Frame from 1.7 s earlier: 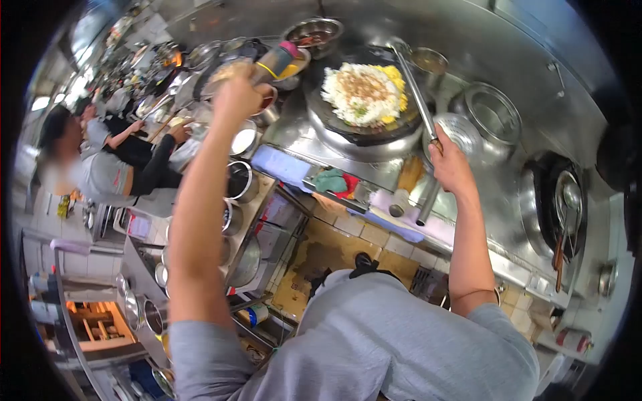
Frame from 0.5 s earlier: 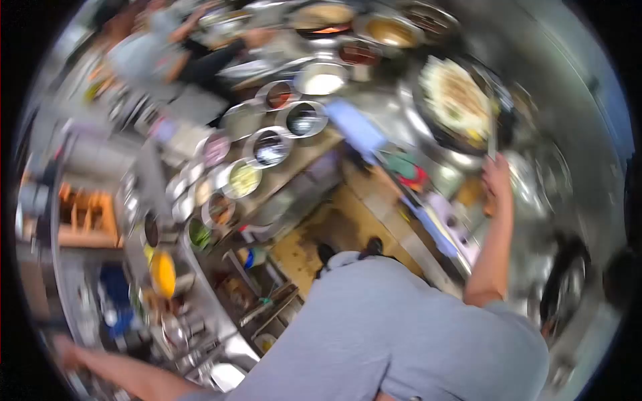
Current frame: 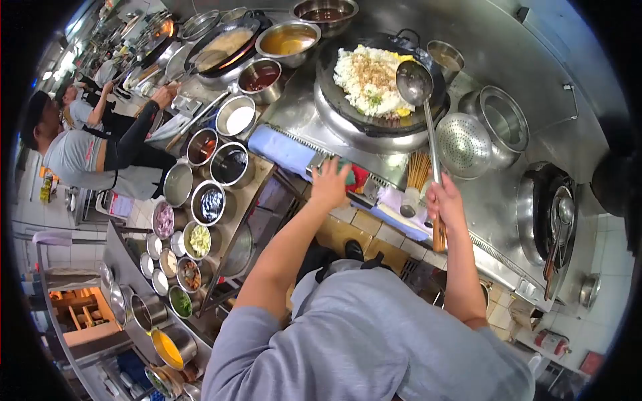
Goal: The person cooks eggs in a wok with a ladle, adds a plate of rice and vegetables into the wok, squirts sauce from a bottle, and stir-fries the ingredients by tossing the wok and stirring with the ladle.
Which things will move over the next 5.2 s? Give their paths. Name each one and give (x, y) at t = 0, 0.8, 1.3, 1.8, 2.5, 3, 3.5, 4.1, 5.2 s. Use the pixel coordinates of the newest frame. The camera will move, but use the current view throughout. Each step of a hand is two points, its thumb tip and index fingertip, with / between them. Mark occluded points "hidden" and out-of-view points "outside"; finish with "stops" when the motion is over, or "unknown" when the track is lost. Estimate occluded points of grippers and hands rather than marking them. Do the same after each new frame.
steel ladle with wooden handle: (431, 140) (413, 136) (428, 140) (434, 131) (420, 132) (434, 113) (378, 102) (392, 100) (385, 116)
red and orange cloth: (358, 178) (349, 172) (294, 125) (309, 125) (298, 111) (354, 125) (358, 128) stops
green cloth: (344, 172) (287, 146) stops
left hand: (345, 189)/(344, 165) (344, 190)/(351, 170) (288, 111)/(304, 108) (302, 105)/(315, 105) (289, 115)/(302, 108) (342, 133)/(354, 114) (357, 126)/(350, 122) (356, 126)/(352, 120) (360, 129)/(355, 124)
right hand: (433, 183)/(431, 171) (403, 179)/(405, 169) (421, 188)/(420, 175) (424, 184)/(426, 171) (416, 173)/(418, 163) (426, 138)/(430, 134) (390, 140)/(396, 122) (395, 132)/(398, 127) (391, 154)/(399, 143)

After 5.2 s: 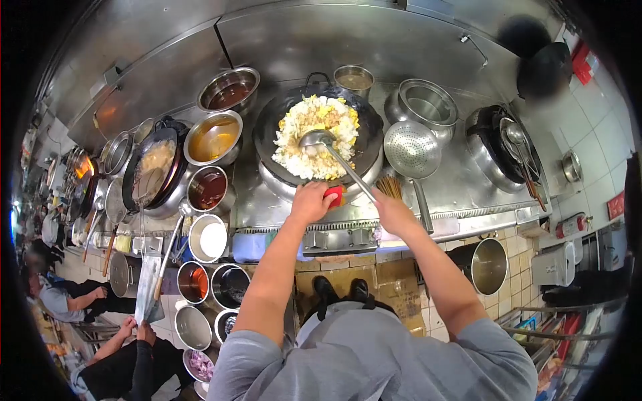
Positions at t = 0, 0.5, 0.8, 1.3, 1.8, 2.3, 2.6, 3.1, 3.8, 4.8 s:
steel ladle with wooden handle: (351, 173) (346, 152) (361, 183) (353, 179) (372, 213) (326, 191) (330, 144) (328, 98) (314, 103) (328, 108)
black wok of egg fried rice: (318, 135) (319, 136) (318, 133) (316, 154) (313, 160) (314, 140) (315, 138) (320, 135) stops
red and orange cloth: (334, 196) (334, 197) (335, 195) (348, 226) (346, 205) (334, 202) (336, 195) stops
left hand: (335, 195)/(327, 193) (334, 194)/(326, 192) (338, 192)/(329, 192) (353, 227)/(343, 229) (351, 203)/(336, 207) (339, 200)/(327, 201) (340, 195)/(327, 197) stops
right hand: (376, 203)/(374, 189) (361, 188)/(361, 178) (388, 230)/(388, 206) (384, 223)/(376, 199) (418, 255)/(396, 224) (375, 201)/(357, 195) (355, 90)/(365, 106) (319, 22)/(331, 37) (325, 34)/(331, 45) (330, 53)/(343, 66)

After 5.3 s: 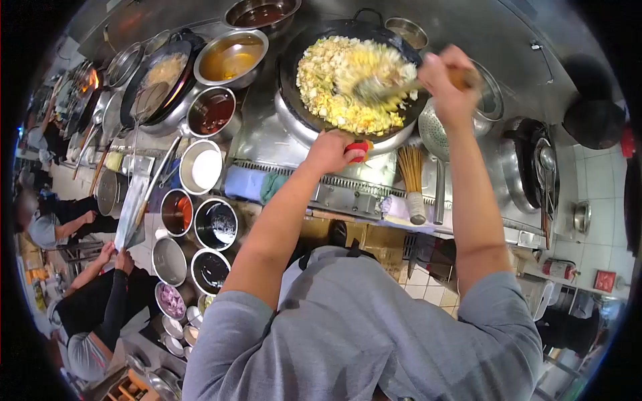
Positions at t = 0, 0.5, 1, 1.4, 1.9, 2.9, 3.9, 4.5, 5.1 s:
steel ladle with wooden handle: (403, 87) (425, 47) (437, 38) (393, 20) (399, 16) (420, 52) (401, 27) (417, 65) (402, 80)
black wok of egg fried rice: (353, 82) (353, 79) (357, 79) (356, 78) (357, 77) (355, 79) (358, 79) (356, 81) (340, 120)
red and orange cloth: (358, 151) (357, 151) (357, 151) (356, 151) (357, 151) (357, 151) (356, 151) (356, 151) (378, 175)
left hand: (362, 151)/(348, 145) (362, 153)/(350, 146) (361, 153)/(349, 146) (360, 154)/(349, 147) (361, 150)/(349, 144) (362, 154)/(347, 148) (361, 153)/(350, 145) (361, 154)/(347, 150) (386, 172)/(364, 171)
right hand: (427, 55)/(438, 74) (487, 6)/(492, 26) outside outside outside (458, 16)/(461, 28) outside (466, 16)/(474, 36) outside

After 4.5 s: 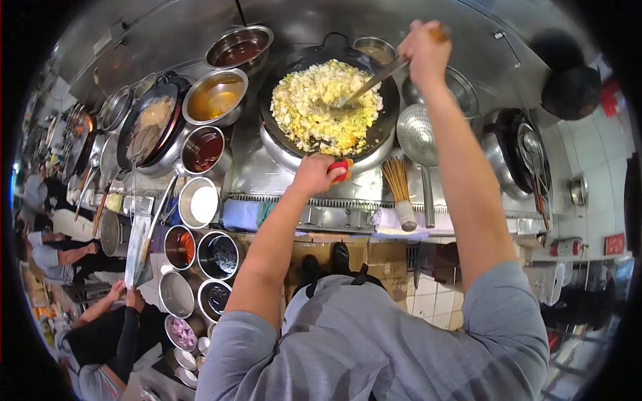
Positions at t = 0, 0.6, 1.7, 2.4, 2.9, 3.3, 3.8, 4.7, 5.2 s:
steel ladle with wooden handle: (376, 80) (363, 97) (370, 143) (361, 148) (351, 147) (341, 143) (349, 138) (345, 98) (336, 84)
black wok of egg fried rice: (329, 105) (315, 143) (322, 162) (324, 132) (323, 127) (324, 124) (325, 131) (324, 127) (318, 108)
red and orange cloth: (339, 170) (357, 188) (347, 242) (352, 193) (349, 199) (355, 200) (353, 216) (355, 210) (345, 169)
left hand: (343, 173)/(330, 171) (363, 184)/(344, 186) (352, 243)/(336, 240) (359, 190)/(339, 191) (356, 206)/(339, 206) (360, 205)/(347, 202) (357, 220)/(344, 217) (358, 219)/(348, 217) (345, 171)/(333, 162)
right hand: (413, 24)/(423, 40) outside (415, 60)/(422, 84) (410, 76)/(415, 97) (412, 75)/(413, 96) (397, 83)/(401, 103) (420, 96)/(420, 114) (419, 27)/(418, 48) (382, 20)/(384, 36)

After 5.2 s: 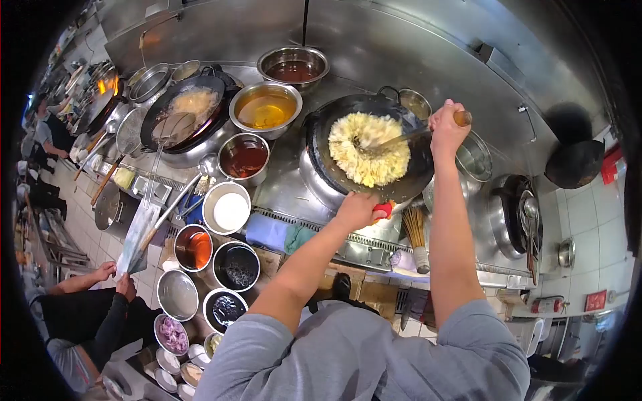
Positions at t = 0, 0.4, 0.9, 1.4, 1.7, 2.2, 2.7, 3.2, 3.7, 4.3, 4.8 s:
steel ladle with wooden handle: (406, 137) (418, 124) (418, 120) (421, 113) (409, 112) (440, 147) (438, 154) (416, 129) (420, 125) (430, 152) (454, 156)
left hand: (384, 212)/(373, 202) (378, 215)/(364, 212) (381, 211)/(367, 207) (381, 211)/(370, 204) (381, 215)/(367, 208) stops
right hand: (457, 96)/(455, 110) (440, 89)/(445, 108) (440, 71)/(444, 86) (454, 73)/(455, 87) (438, 62)/(441, 74) (459, 106)/(465, 124) (465, 126)/(466, 142) (446, 86)/(448, 99) (451, 83)/(453, 94) (449, 97)/(455, 109) (492, 116)/(496, 126)

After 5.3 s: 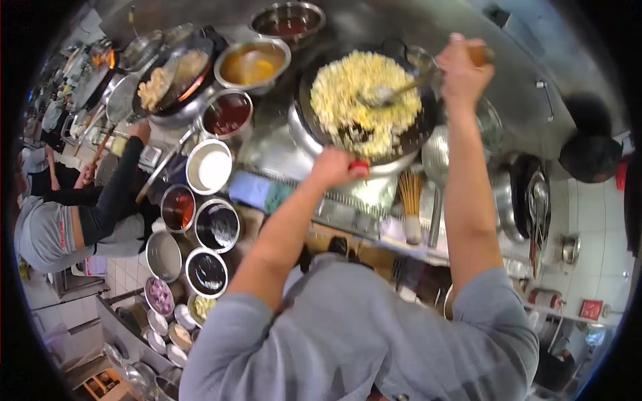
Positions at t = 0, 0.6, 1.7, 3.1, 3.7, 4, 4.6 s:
steel ladle with wooden handle: (413, 84) (431, 75) (388, 84) (374, 154) (414, 112) (366, 138) (386, 164)
right hand: (455, 39)/(457, 58) (467, 11)/(474, 26) (411, 33)/(420, 49) (384, 181)/(370, 182) (415, 145)/(411, 150) (387, 185)/(388, 170) (408, 209)/(410, 190)

